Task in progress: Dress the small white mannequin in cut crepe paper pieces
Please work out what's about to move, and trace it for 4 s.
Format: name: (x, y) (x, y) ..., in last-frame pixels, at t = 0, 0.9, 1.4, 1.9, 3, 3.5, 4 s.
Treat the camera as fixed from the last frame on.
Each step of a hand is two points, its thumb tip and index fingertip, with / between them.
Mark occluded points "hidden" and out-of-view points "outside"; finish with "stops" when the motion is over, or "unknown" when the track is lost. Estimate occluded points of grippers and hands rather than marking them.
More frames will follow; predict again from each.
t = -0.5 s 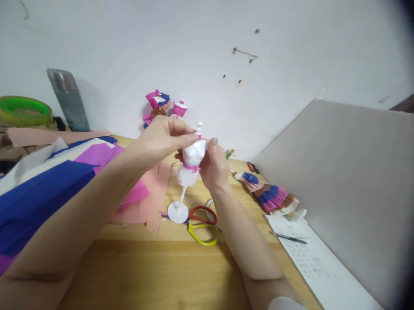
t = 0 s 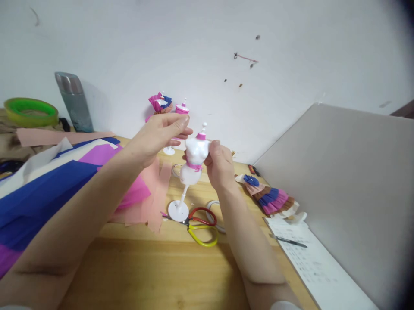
small white mannequin on a stand: (190, 174) (209, 188) (165, 247) (176, 247) (175, 252) (175, 224) (175, 223)
blue crepe paper piece: (52, 189) (52, 189) (52, 189) (52, 189) (52, 189) (72, 175) (84, 166)
scissors with red and yellow handles: (197, 225) (197, 225) (197, 225) (203, 219) (191, 217) stops
left hand: (196, 117)/(194, 125) (170, 124)/(168, 136) (125, 82)/(127, 93) (165, 126)/(158, 138) (161, 173)/(160, 178) unknown
right hand: (218, 137)/(200, 152) (237, 132)/(200, 147) (151, 216)/(146, 211) (171, 220)/(166, 222) (161, 238)/(173, 240) (165, 211)/(172, 218) (169, 208)/(174, 217)

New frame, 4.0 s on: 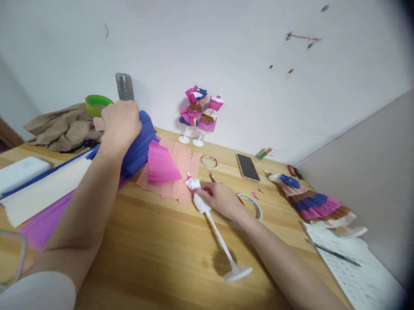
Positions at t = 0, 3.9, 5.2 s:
blue crepe paper piece: (138, 145) (160, 147) (137, 159)
small purple crepe paper piece: hidden (151, 69) (199, 169)
left hand: (134, 116)/(133, 115) (148, 86)/(146, 82) (216, 166)/(215, 163)
right hand: (198, 189)/(202, 198) (166, 130)/(168, 129) (203, 172)/(208, 175)

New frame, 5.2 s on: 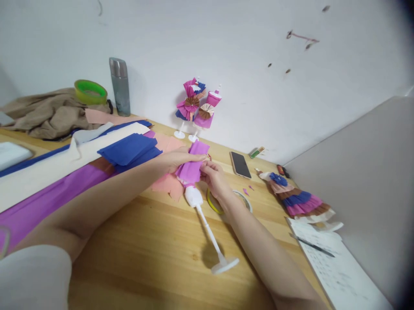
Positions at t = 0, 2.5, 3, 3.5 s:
blue crepe paper piece: (129, 151) (189, 155) (188, 154) (192, 158)
small purple crepe paper piece: (193, 164) (156, 144) stops
right hand: (197, 167)/(202, 170) (206, 159)/(208, 157) (201, 162)/(206, 157) unknown

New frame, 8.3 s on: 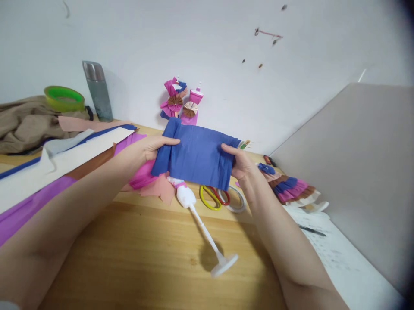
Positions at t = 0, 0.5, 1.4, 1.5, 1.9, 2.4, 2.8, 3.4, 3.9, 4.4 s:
small white mannequin on a stand: (186, 197) (186, 197) (186, 197) (186, 197) (186, 197) (186, 197) (186, 197) (186, 197) (185, 198) (195, 175)
blue crepe paper piece: (196, 155) (194, 151) (195, 155) (196, 155) (198, 161) (199, 167) (195, 169) (153, 130) (122, 160) (122, 160)
bright pink crepe paper piece: (143, 177) (143, 177) (143, 177) (143, 177) (143, 177) (143, 177) (143, 177) (143, 177) (146, 174) (153, 154)
left hand: (181, 143)/(184, 139) (171, 142)/(175, 135) (182, 145)/(185, 139) (183, 146)/(186, 139) (198, 143)/(201, 143) (209, 155)/(210, 153) (208, 160)/(210, 156) (166, 140)/(164, 131) (149, 167)/(149, 157) (155, 148)/(147, 143)

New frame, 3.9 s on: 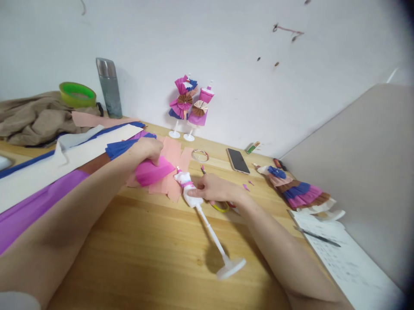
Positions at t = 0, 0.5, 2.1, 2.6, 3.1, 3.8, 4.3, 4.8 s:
small white mannequin on a stand: (193, 197) (206, 175) (199, 163) (189, 172) (190, 170) (179, 188) stops
blue crepe paper piece: (126, 147) (126, 147) (126, 147) (141, 158) (141, 157) (172, 139) (201, 158) (205, 154)
bright pink crepe paper piece: (154, 171) (162, 152) (173, 157) stops
left hand: (156, 164)/(157, 154) (164, 146)/(156, 140) (163, 145)/(165, 144) (162, 146)/(153, 142) (150, 155)/(154, 147) (175, 125)/(179, 119) (204, 138)/(210, 136) (200, 156)/(207, 151)
right hand: (187, 193)/(202, 196) (197, 170)/(208, 175) (199, 157)/(202, 167) (188, 165)/(192, 177) (190, 164)/(195, 174) (184, 168)/(192, 181) (199, 154)/(194, 156) (207, 151)/(204, 150)

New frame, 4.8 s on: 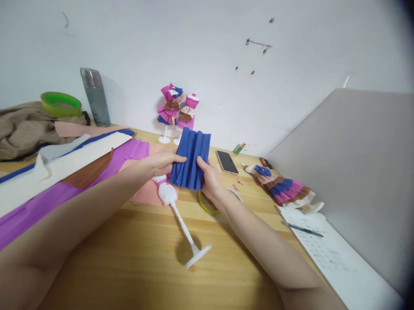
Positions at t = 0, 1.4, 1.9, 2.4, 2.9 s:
small white mannequin on a stand: (168, 195) (168, 195) (171, 181) (185, 149) (188, 148)
blue crepe paper piece: (190, 159) (160, 143) (145, 129) (154, 135) (160, 155)
left hand: (189, 160)/(195, 155) (168, 134)/(166, 131) (150, 115)/(148, 113) (162, 120)/(163, 124) (175, 144)/(173, 140)
right hand: (195, 156)/(193, 155) (171, 191)/(186, 200) (178, 191)/(188, 196) (185, 165)/(188, 175) (186, 163)/(189, 172)

